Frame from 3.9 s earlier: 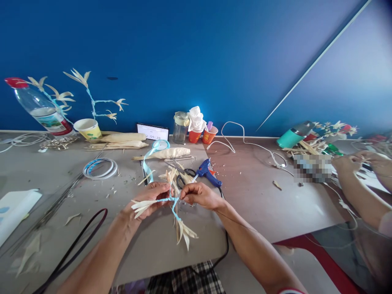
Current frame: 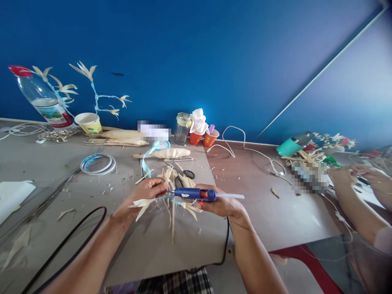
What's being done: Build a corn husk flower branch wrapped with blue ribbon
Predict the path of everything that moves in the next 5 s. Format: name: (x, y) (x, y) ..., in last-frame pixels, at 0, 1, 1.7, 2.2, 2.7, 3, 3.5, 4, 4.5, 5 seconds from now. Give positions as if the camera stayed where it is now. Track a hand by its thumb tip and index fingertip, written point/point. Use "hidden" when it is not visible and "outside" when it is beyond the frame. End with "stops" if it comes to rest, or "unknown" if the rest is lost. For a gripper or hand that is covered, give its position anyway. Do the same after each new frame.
forked corn husk flower branch with blue ribbon: (167, 196) (168, 196) (168, 197) (168, 198) (169, 199) (170, 199) (174, 200) (177, 207) (168, 196) (138, 165)
blue hot glue gun: (196, 194) (196, 194) (196, 196) (205, 169) (205, 171) stops
right hand: (196, 207)/(197, 202) (195, 207)/(195, 201) (196, 208)/(197, 203) (204, 179)/(207, 174) (204, 176)/(208, 168) (191, 200)/(181, 200) (183, 199)/(179, 205) (188, 202)/(184, 213) (198, 181)/(183, 185) (223, 165)/(221, 164)

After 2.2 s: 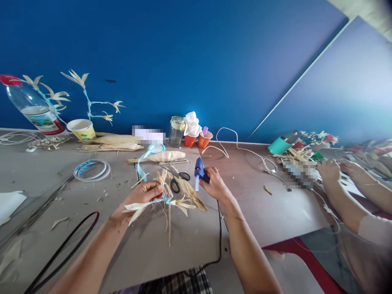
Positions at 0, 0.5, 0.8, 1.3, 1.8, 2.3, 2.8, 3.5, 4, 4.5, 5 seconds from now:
forked corn husk flower branch with blue ribbon: (164, 200) (165, 202) (166, 202) (169, 202) (173, 209) (163, 198) (133, 169) (145, 160) (132, 166) (118, 161) (109, 162)
left hand: (165, 187)/(162, 196) (165, 188)/(164, 197) (167, 188)/(166, 196) (167, 188)/(169, 201) (166, 207)/(170, 206) (159, 196)/(158, 194) (134, 170)/(133, 170) (146, 174)/(147, 165) (140, 169)/(136, 169) (121, 163)/(125, 163) (115, 165)/(118, 164)
right hand: (199, 181)/(202, 175) (200, 177)/(203, 169) (186, 201)/(177, 202) (178, 201)/(175, 207) (183, 204)/(180, 214) (192, 182)/(178, 187) (217, 166)/(214, 165) (176, 190)/(169, 191) (174, 193)/(169, 192) (187, 180)/(183, 176) (177, 171)/(170, 168)

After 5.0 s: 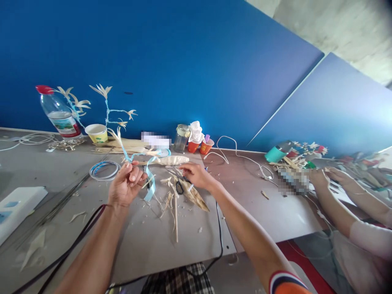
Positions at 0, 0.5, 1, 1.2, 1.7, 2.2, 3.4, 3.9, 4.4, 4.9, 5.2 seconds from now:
forked corn husk flower branch with blue ribbon: (130, 162) (140, 165) (149, 166) (153, 166) (159, 169) (160, 170) (156, 167) (157, 174) (157, 169) (158, 172) (155, 172)
single corn husk flower on wire stem: (170, 180) (165, 175) (201, 150) (233, 144) (178, 168) (182, 171) (180, 172) (177, 165) (165, 160) (174, 161) (171, 162)
left hand: (134, 164)/(137, 163) (143, 166)/(145, 167) (155, 171)/(157, 169) (158, 172)/(160, 171) (162, 174)/(164, 176) (164, 175)/(166, 177) (164, 175)/(161, 173) (171, 180)/(169, 177) (165, 176)/(162, 176) (168, 178)/(165, 181) (164, 176)/(160, 177)
right hand: (184, 173)/(178, 170) (170, 174)/(166, 175) (205, 152)/(203, 152) (220, 150)/(221, 148) (174, 169)/(175, 170) (176, 170)/(179, 172) (176, 173)/(175, 174) (175, 171)/(175, 174) (168, 177)/(166, 178) (171, 175)/(174, 178) (169, 177)/(171, 179)

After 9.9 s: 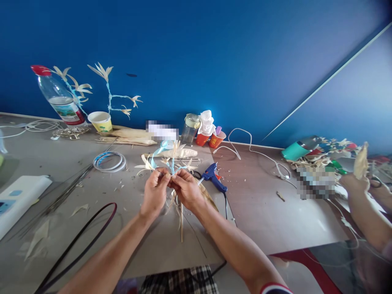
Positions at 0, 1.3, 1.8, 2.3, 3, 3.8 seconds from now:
single corn husk flower on wire stem: (173, 158) (170, 157) (164, 154) (163, 152) (165, 153) (166, 153)
left hand: (171, 174)/(169, 175) (170, 171)/(168, 171) stops
right hand: (171, 176)/(175, 177) (173, 175)/(173, 175) (178, 177)/(175, 173) (185, 192)/(183, 192) (212, 177)/(205, 177) (221, 177)/(222, 171)

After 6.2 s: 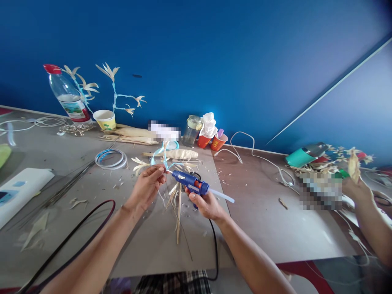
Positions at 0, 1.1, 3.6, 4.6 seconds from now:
blue hot glue gun: (190, 182) hidden hidden (213, 174)

